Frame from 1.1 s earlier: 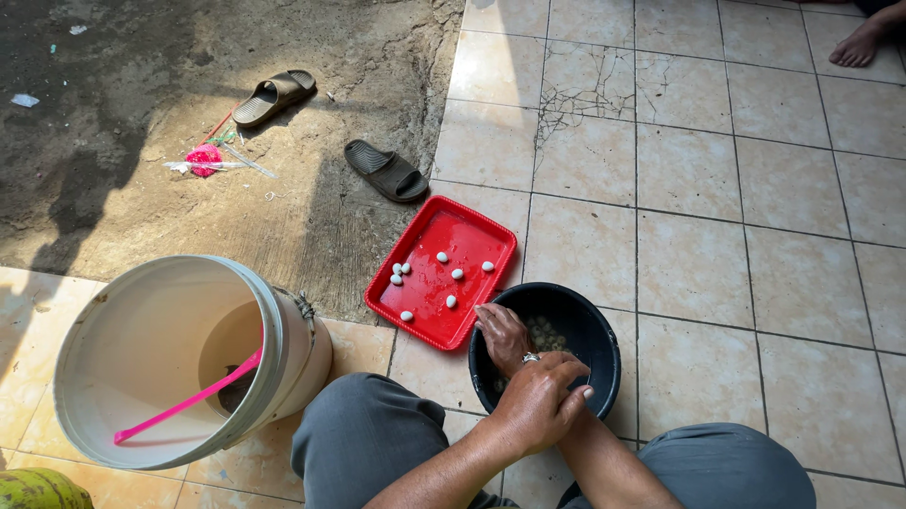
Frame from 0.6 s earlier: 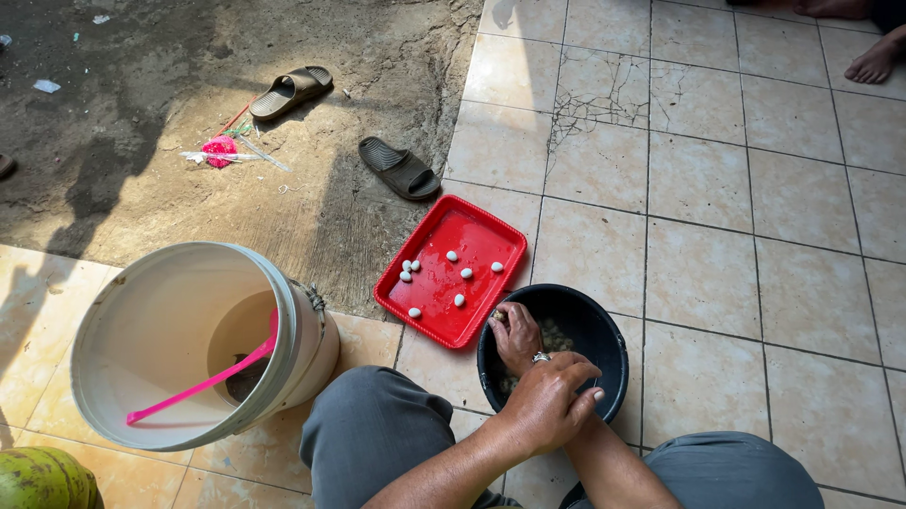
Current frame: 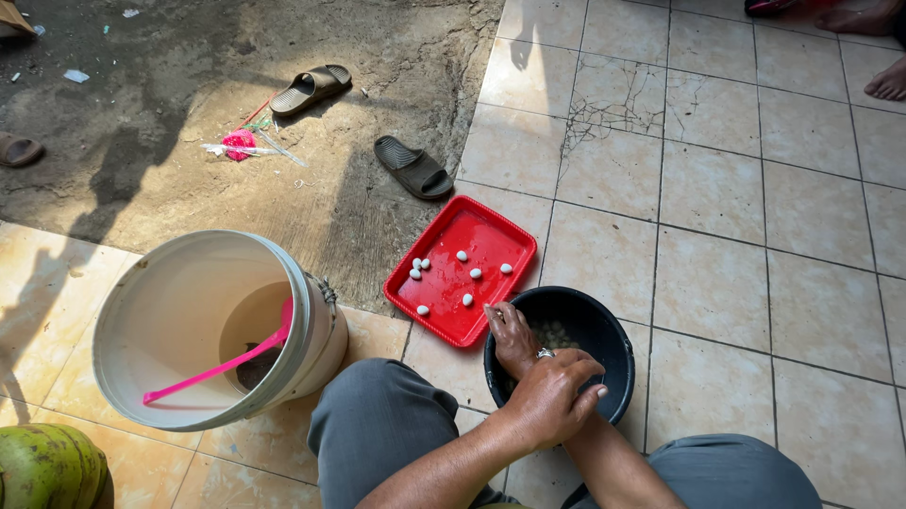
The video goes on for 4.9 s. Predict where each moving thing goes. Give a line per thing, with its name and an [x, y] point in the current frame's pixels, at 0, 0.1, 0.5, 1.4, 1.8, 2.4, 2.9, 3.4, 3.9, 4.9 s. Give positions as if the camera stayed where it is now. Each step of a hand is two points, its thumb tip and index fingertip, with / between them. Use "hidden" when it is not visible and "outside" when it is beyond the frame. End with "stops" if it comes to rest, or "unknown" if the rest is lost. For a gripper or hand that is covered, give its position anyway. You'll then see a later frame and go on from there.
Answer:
speckled quail egg: [497, 312] [498, 310] [563, 324] [581, 347] [582, 347] [575, 349] [579, 361] [573, 363] [578, 362] [581, 365]
left hand: [601, 393]/[598, 375] [598, 389]/[596, 370] [568, 341]/[564, 317] [580, 353]/[584, 341] [580, 354]/[584, 342] [575, 358]/[578, 345] [580, 374]/[579, 351] [570, 367]/[579, 353] [571, 366]/[580, 350] [573, 370]/[583, 358]
right hand: [494, 316]/[474, 282] [496, 314]/[475, 281] [547, 317]/[544, 301] [586, 353]/[580, 339] [591, 351]/[581, 340] [588, 360]/[578, 347] [591, 368]/[595, 351] [605, 360]/[605, 351] [599, 370]/[597, 361] [594, 375]/[594, 361]

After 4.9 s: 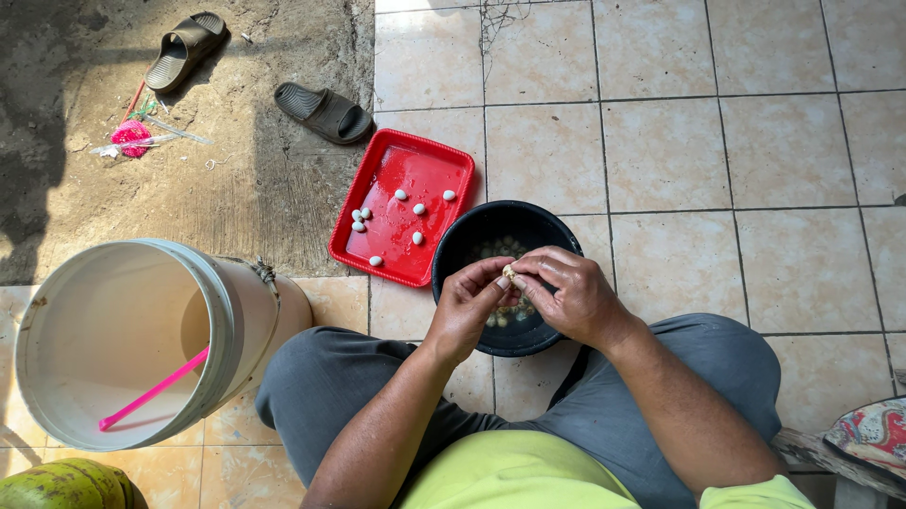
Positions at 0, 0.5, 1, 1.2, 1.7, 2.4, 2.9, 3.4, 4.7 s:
right hand: [520, 280]/[517, 266] [529, 282]/[523, 270] [536, 269]/[533, 260] [545, 260]/[532, 257] [520, 270]/[517, 258] [540, 260]/[529, 252] [525, 278]/[517, 261] [542, 264]/[534, 257] [526, 273]/[523, 261]

